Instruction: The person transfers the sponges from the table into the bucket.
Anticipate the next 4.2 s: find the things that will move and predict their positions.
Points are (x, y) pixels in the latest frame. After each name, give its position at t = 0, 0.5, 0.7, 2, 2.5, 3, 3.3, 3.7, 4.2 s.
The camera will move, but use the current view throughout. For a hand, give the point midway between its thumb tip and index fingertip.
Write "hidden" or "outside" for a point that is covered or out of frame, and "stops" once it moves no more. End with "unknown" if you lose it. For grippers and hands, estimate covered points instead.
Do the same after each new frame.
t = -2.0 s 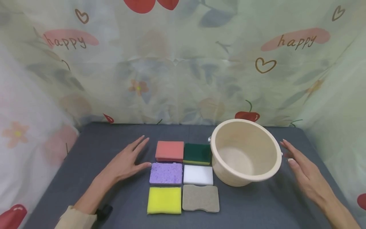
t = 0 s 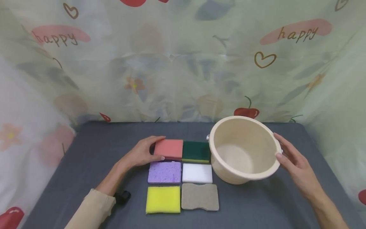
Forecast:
pink sponge: (169, 149) (168, 150) (167, 147) (173, 136) (189, 135) (204, 130) (214, 128) (225, 129) (237, 130)
left hand: (166, 146) (166, 147) (166, 145) (172, 134) (188, 132) (202, 127) (212, 125) (222, 126) (233, 126)

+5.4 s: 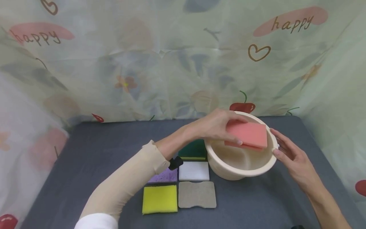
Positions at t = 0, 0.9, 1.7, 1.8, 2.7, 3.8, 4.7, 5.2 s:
pink sponge: (246, 135) (244, 140) (231, 152) stops
left hand: (244, 132) (241, 137) (245, 134) (245, 132) (222, 128) (183, 146) (165, 160) (161, 166)

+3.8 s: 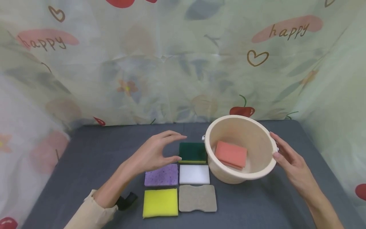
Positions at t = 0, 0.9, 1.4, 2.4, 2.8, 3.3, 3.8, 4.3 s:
purple sponge: (161, 176) (161, 176) (161, 176) (161, 175) (161, 175) (158, 169) (163, 162) (173, 154)
left hand: (184, 149) (166, 162) (162, 169) (163, 174) (162, 173) (161, 167) (164, 160) (170, 153)

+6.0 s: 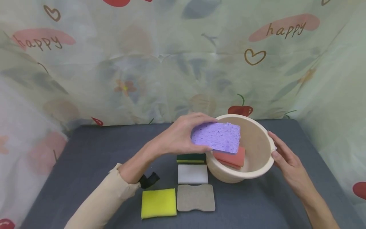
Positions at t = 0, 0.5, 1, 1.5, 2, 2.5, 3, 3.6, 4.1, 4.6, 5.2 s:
purple sponge: (216, 137) (230, 142) (237, 143) (239, 146) (240, 150) (231, 159) stops
left hand: (214, 135) (228, 140) (234, 141) (235, 145) (236, 149) (235, 149) (227, 141) (207, 139) (195, 148) (180, 162) (169, 176)

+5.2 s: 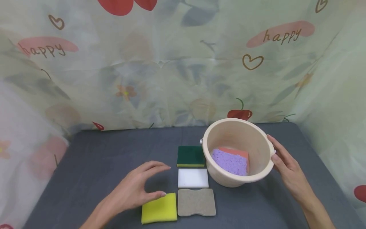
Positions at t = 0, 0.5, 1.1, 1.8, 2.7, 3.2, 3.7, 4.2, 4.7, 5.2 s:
yellow sponge: (160, 208) (160, 208) (160, 208) (161, 207) (162, 198) (171, 179) (179, 169) (191, 154) (207, 145) (220, 140)
left hand: (169, 180) (163, 194) (163, 202) (166, 204) (168, 193) (175, 176) (182, 168) (192, 153) (207, 143) (219, 138)

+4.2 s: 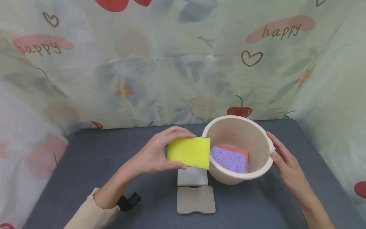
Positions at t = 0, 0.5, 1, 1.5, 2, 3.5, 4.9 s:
yellow sponge: (189, 152) (205, 143) (219, 138) (231, 137) (240, 137) (242, 136) (241, 145)
left hand: (191, 151) (206, 141) (218, 136) (230, 136) (239, 136) (240, 135) (224, 126)

